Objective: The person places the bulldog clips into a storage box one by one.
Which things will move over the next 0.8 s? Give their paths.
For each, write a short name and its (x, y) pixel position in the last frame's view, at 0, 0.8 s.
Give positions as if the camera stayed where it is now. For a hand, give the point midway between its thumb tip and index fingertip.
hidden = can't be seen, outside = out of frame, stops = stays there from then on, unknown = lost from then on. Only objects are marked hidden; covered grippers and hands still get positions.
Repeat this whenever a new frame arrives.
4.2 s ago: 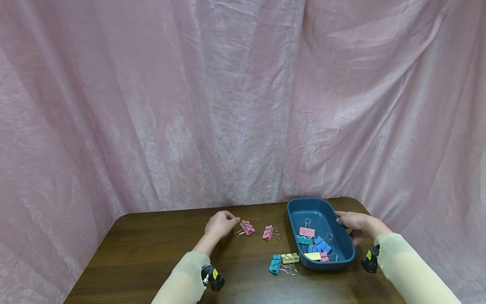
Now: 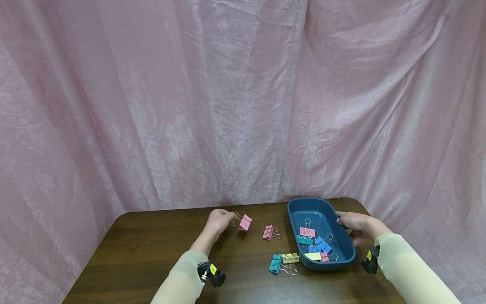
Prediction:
pink binder clip: (245, 223) (253, 213)
left hand: (233, 218) (239, 210)

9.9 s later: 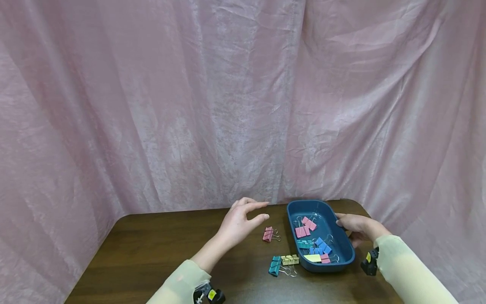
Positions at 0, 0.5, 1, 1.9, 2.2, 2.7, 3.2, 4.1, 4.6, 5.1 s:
left hand: (266, 209) (264, 223) (265, 234) (275, 249) (277, 253) (278, 258) (278, 262) stops

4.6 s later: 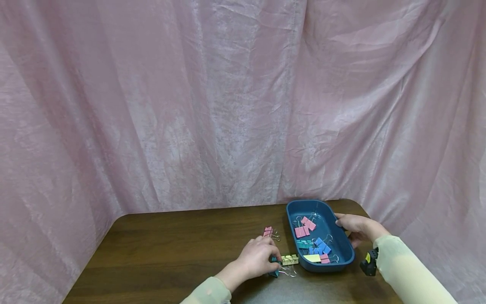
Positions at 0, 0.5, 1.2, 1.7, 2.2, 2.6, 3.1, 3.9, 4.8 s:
teal binder clip: (275, 267) (276, 268) (277, 267) (278, 261) (280, 255) (283, 249) (286, 243) (289, 235) (291, 226)
left hand: (277, 264) (277, 263) (278, 261) (278, 255) (280, 249) (282, 244) (284, 237) (288, 230) (291, 220)

